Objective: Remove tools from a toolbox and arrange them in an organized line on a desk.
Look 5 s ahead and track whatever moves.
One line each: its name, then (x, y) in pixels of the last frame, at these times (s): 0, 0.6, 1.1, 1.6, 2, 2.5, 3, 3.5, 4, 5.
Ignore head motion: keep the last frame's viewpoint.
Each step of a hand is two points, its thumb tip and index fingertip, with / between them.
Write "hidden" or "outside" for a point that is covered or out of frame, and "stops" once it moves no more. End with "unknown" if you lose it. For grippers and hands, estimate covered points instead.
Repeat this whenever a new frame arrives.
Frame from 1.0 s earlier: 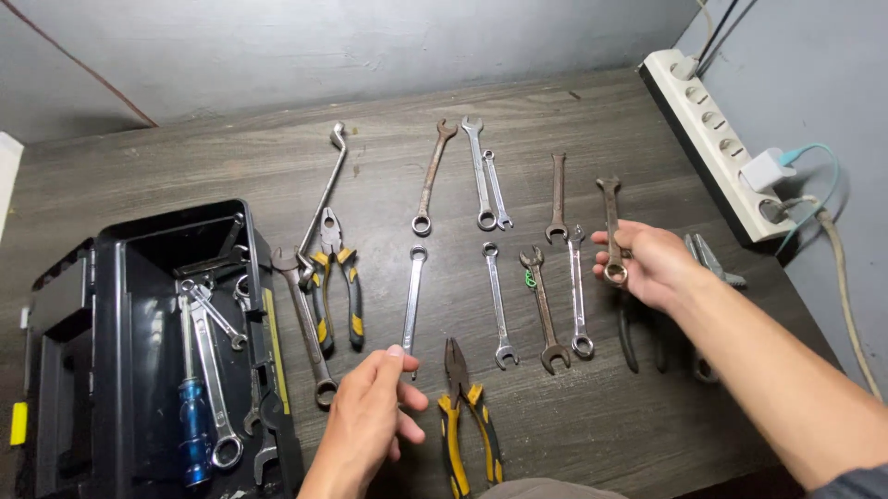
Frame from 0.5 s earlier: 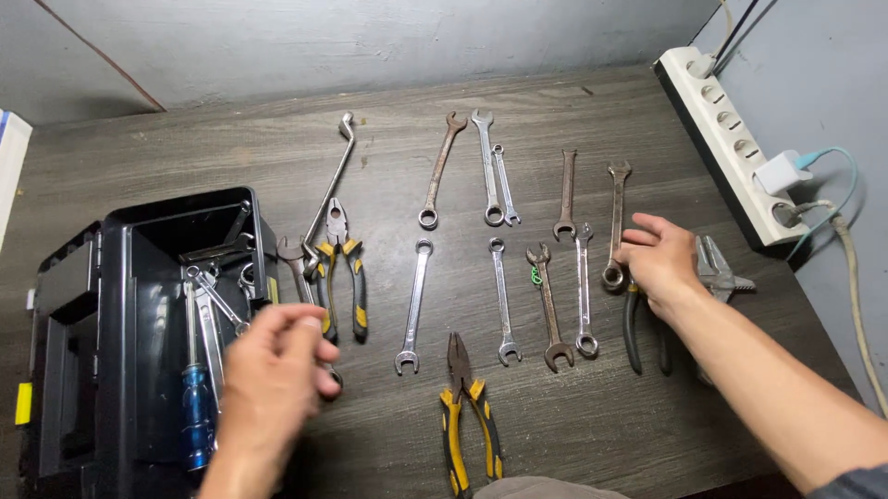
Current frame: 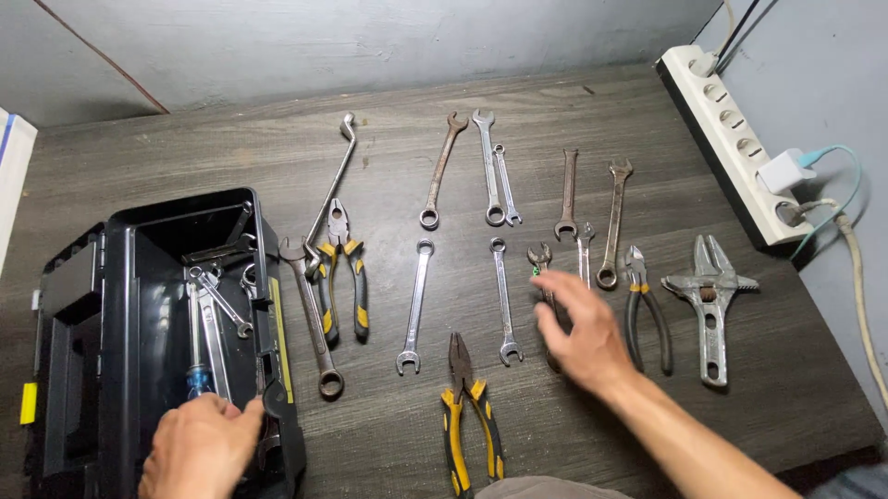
large chrome combination wrench: (258, 340) (258, 340) (259, 345) (186, 302) (408, 289) (443, 283) (452, 280) (444, 284) stops
left hand: (256, 403)/(230, 420) (272, 394)/(255, 404) (261, 401)/(246, 407) (174, 368)/(194, 374) (393, 326)/(400, 326) (437, 325)/(436, 316) (452, 335)/(441, 303) (278, 311)/(276, 296) (271, 398)/(204, 390) (264, 380)/(237, 400)
right hand: (541, 311)/(536, 279) (532, 338)/(528, 299) stops

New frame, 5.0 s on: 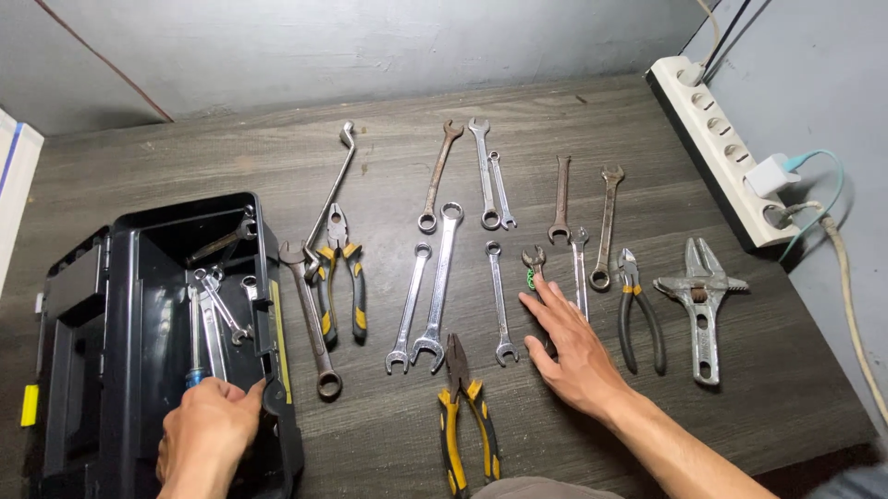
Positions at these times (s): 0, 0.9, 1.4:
medium chrome combination wrench: (258, 335) (186, 304) (364, 260)
left hand: (263, 383)/(236, 403) (152, 344)/(180, 356) (355, 274)/(373, 284)

